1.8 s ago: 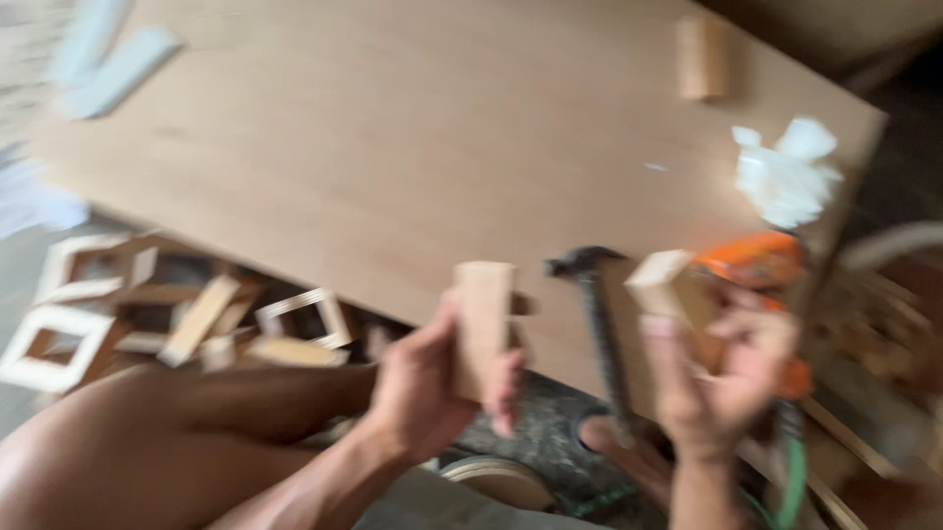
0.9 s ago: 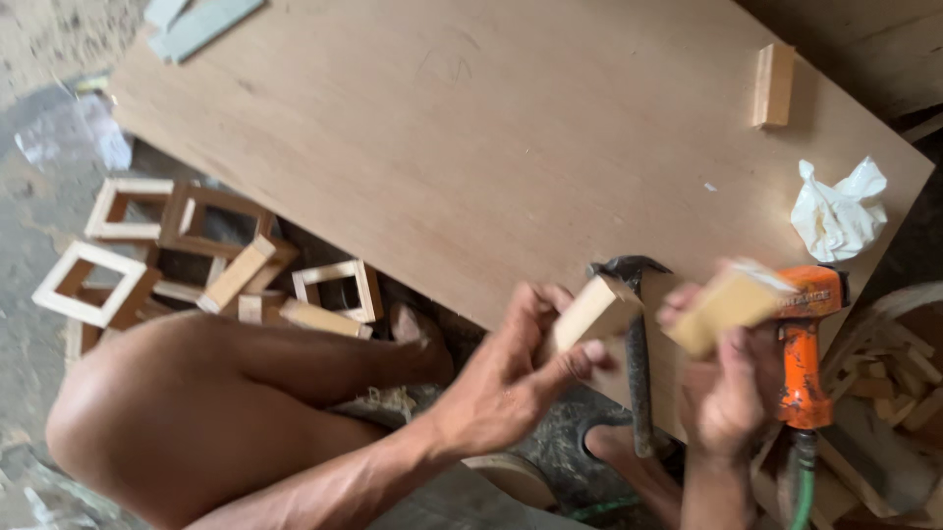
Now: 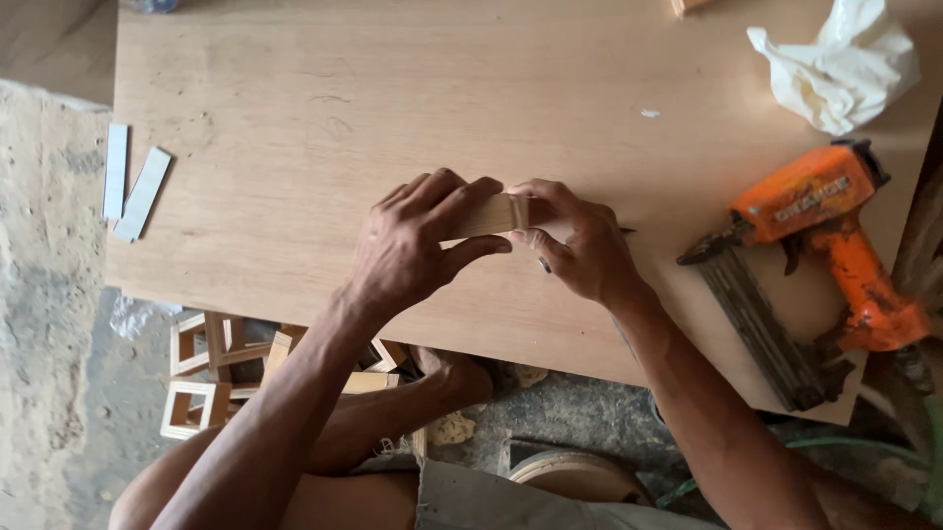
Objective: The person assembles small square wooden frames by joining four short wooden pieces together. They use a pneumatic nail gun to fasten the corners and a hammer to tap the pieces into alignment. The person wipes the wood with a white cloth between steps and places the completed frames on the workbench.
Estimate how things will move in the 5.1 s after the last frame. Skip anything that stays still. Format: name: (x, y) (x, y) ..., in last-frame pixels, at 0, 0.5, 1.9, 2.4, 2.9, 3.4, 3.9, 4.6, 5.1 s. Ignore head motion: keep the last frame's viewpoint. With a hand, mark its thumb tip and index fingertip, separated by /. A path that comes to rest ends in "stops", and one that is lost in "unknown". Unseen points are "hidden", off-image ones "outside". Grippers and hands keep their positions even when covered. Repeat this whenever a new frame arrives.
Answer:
short wooden piece: (474, 216) (479, 215) (491, 212) (486, 218) (492, 215) (498, 206) (498, 209) (430, 236) (430, 236)
short wooden piece: (522, 212) (519, 213) (524, 209) hidden hidden hidden hidden (372, 255) (372, 255)
orange pneumatic nail gun: (803, 199) (803, 199) (803, 199) (803, 191) (631, 95) (543, 120) (555, 99) (789, 218) (775, 233)
left hand: (506, 253)/(491, 189) (504, 242)/(491, 191) (507, 238)/(500, 196) (508, 235)/(495, 200) (500, 226)/(493, 197) (506, 204)/(505, 193) (504, 215)/(506, 189) (220, 179)/(82, 110) (403, 159)/(353, 95)
right hand: (518, 236)/(518, 189) (509, 239)/(511, 192) (818, 222)/(842, 197) (814, 270)/(806, 222) (750, 207)/(755, 162) (685, 190)/(684, 158) (707, 172)/(714, 145) (803, 269)/(802, 271) (819, 120)/(887, 32)

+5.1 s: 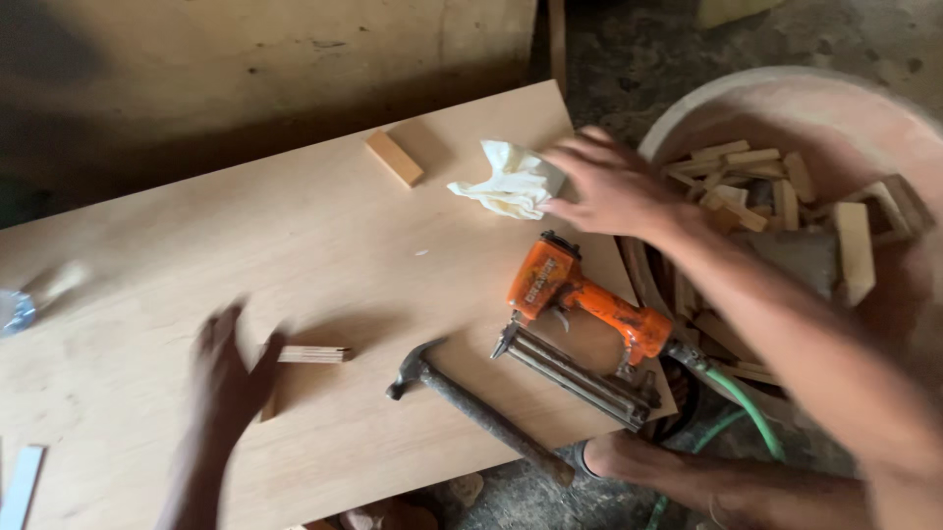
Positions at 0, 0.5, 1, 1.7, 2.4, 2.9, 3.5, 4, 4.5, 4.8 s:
short wooden piece: (309, 355) (309, 355) (309, 355) (309, 355) (309, 355) (245, 353) (217, 398) (320, 380) (336, 364) (336, 362)
short wooden piece: (271, 392) (271, 392) (271, 392) (271, 392) (271, 392) (259, 410) (245, 430) hidden hidden hidden
short wooden piece: (393, 158) (406, 146) (394, 339) (360, 428) (379, 388) (414, 344) (410, 335) (377, 348) stops
crumpled white glue bag: (510, 183) (491, 164) (471, 328) (477, 248) (496, 196) stops
left hand: (288, 330)/(244, 299) (420, 171)/(391, 154) (400, 363)/(375, 319) (361, 454)/(365, 404) (345, 445)/(338, 398) (315, 379)/(312, 359) (255, 385)/(207, 358) (350, 395)/(333, 352) (366, 390)/(347, 345) (368, 390)/(344, 332)
right hand: (541, 214)/(545, 161) (482, 177)/(478, 173) (467, 340)/(470, 328) (470, 227)/(487, 220) (387, 376)/(365, 379) (415, 353)/(415, 323) (423, 333)/(410, 308) (382, 368)/(378, 332) (386, 367)/(370, 337) (380, 367)/(367, 337)

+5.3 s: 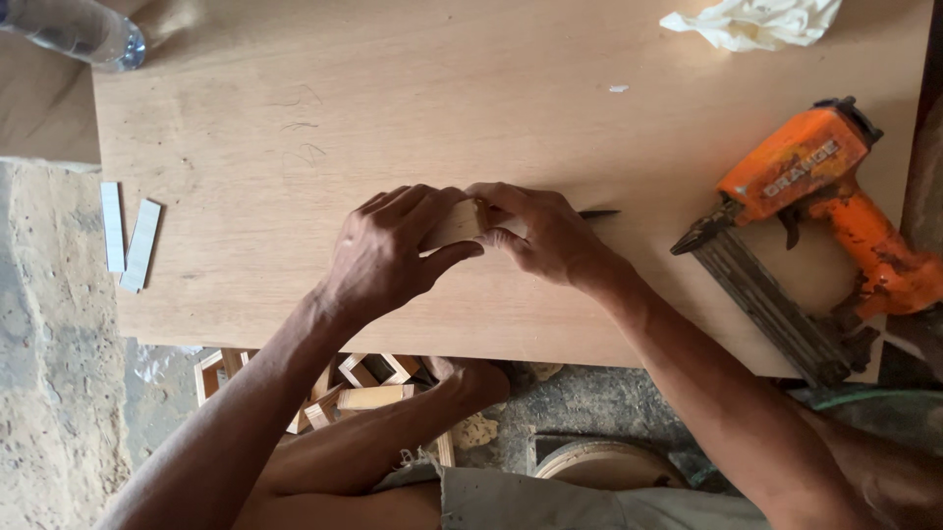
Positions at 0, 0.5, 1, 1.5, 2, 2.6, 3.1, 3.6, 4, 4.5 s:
short wooden piece: (454, 225) (472, 204) (479, 188) (485, 185) (480, 189) (480, 190) (470, 202) (423, 246) (405, 258) (387, 270)
short wooden piece: (486, 216) (478, 212) (472, 208) (472, 211) (470, 210) (471, 214) (489, 207) (487, 230) (473, 237) (470, 241)
orange pneumatic nail gun: (797, 163) (797, 163) (797, 163) (797, 163) (797, 163) (797, 163) (797, 163) (797, 163) (797, 163) (827, 145)
left hand: (480, 253)/(458, 195) (472, 244)/(453, 193) (475, 240)/(453, 186) (475, 235)/(456, 186) (474, 235)/(454, 188) (472, 239)/(453, 191) (468, 235)/(453, 199) (439, 246)/(359, 139) (419, 239)/(338, 187) (422, 227)/(346, 187)
right hand: (481, 235)/(467, 190) (474, 232)/(460, 183) (472, 228)/(461, 180) (471, 228)/(459, 182) (471, 229)/(458, 187) (470, 233)/(457, 190) (468, 242)/(467, 155) (496, 234)/(483, 167) (592, 192)/(611, 143) (865, 232)/(851, 191)

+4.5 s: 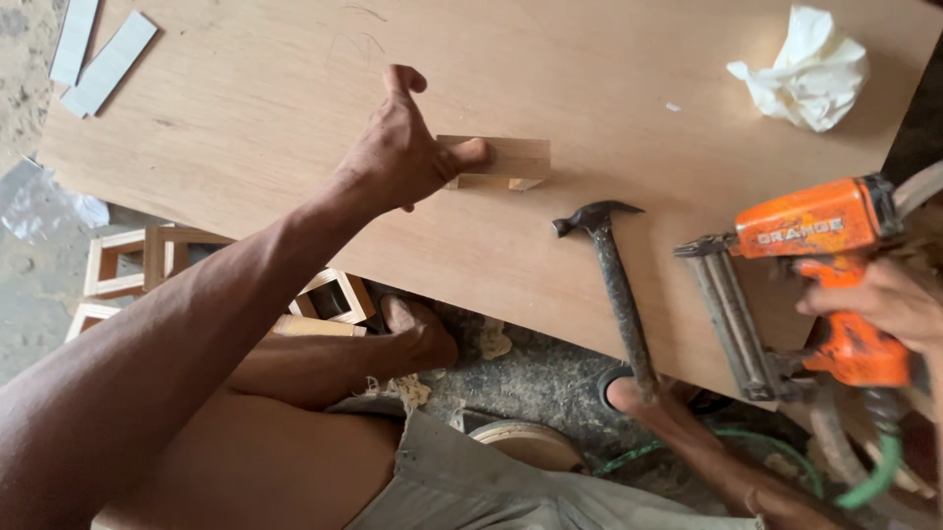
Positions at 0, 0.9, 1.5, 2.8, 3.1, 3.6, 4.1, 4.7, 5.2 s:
short wooden piece: (495, 156) (485, 142) (485, 148) (547, 187) (551, 226) (531, 240) (537, 232) (514, 232) (530, 241)
short wooden piece: (460, 180) hidden hidden (560, 131) (597, 177) (589, 184) (589, 154) (537, 134) (576, 153)
short wooden piece: (525, 183) (500, 170) (500, 176) (589, 215) (595, 276) (583, 297) (600, 290) (436, 173) (528, 143)
orange pneumatic nail gun: (810, 221) (688, 46) (731, 22) (778, 244) stops
crumpled white glue bag: (804, 72) hidden hidden (777, 46) (668, 154) (729, 154) (723, 251) (833, 64) (794, 119)
left hand: (492, 148)/(417, 80) (493, 142)/(412, 66) (492, 137)/(412, 68) (563, 241)/(541, 115) (569, 292)/(563, 148) (562, 304)/(553, 147) (576, 294)/(549, 114) (403, 152)/(526, 108) (452, 137)/(527, 119)
right hand: (808, 301)/(804, 267) (745, 129)/(719, 84) (783, 141)/(751, 91) (736, 85)/(724, 82) (671, 175)/(653, 191) (701, 195)/(700, 195) (695, 290)/(693, 291) (754, 102)/(783, 60) (862, 244)/(874, 235)

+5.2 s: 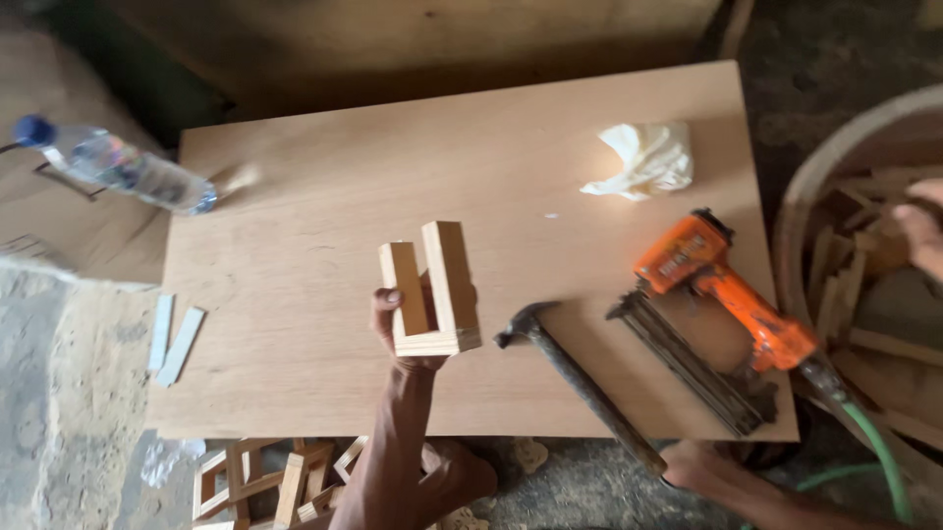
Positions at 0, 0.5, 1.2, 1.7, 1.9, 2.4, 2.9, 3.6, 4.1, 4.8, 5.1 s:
short wooden piece: (430, 344) (521, 326) (421, 300) (418, 346) (418, 346) (418, 346) (478, 315) hidden hidden hidden hidden
short wooden piece: (449, 280) (524, 269) (382, 306) (456, 325) (456, 325) (456, 325) (503, 298) (493, 312) (481, 309) (468, 317) (469, 318)
short wooden piece: (404, 289) (481, 258) (415, 277) (386, 345) (386, 345) (386, 345) (441, 296) hidden hidden hidden hidden
short wooden piece: hidden hidden hidden (862, 226) (668, 331) (468, 463) (406, 338) (455, 308) (451, 302) stops
left hand: (395, 294)/(445, 262) (455, 320)/(469, 288) (381, 326)/(361, 295) (367, 359)/(296, 285) (430, 393)/(342, 311) (439, 474)/(497, 429) (423, 359)/(408, 321) (471, 338)/(455, 278) (467, 323)/(455, 282) stops
right hand: (796, 243)/(804, 231) (883, 260)/(892, 256) (893, 282)/(870, 253) outside/(897, 209) (734, 305)/(696, 299) (572, 381)/(561, 346) (497, 326)/(503, 296) (484, 330)/(476, 295) (470, 327)/(464, 302) stops

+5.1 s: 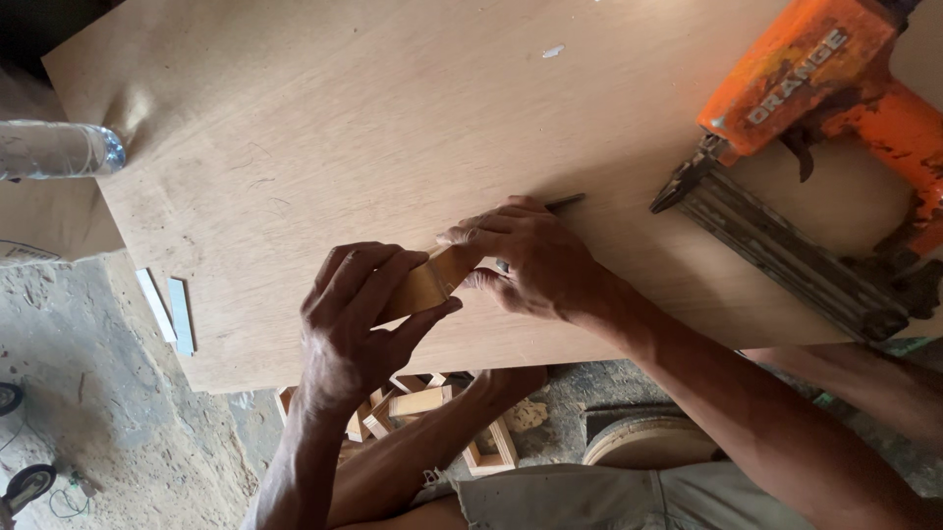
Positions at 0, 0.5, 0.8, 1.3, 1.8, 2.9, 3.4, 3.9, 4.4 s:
short wooden piece: (411, 291) (414, 291) (413, 294) (421, 294) (405, 298) (399, 287) (399, 284) (404, 292) (406, 333)
orange pneumatic nail gun: (796, 72) (796, 72) (796, 72) (796, 72) (796, 72) (518, 101) (505, 80) (494, 57) (771, 31)
left hand: (455, 304)/(418, 257) (458, 301)/(420, 257) (454, 303)/(417, 260) (438, 321)/(380, 251) (416, 309)/(316, 265) (412, 287)/(313, 275) (410, 287)/(319, 274) (412, 295)/(325, 276) (422, 362)/(437, 337)
right hand: (467, 283)/(446, 242) (465, 285)/(443, 240) (464, 299)/(437, 220) (433, 289)/(451, 205) (797, 72)/(810, 45) (608, 219)/(571, 160) (606, 212)/(557, 164) (600, 184)/(575, 151) (812, 110)/(816, 100)

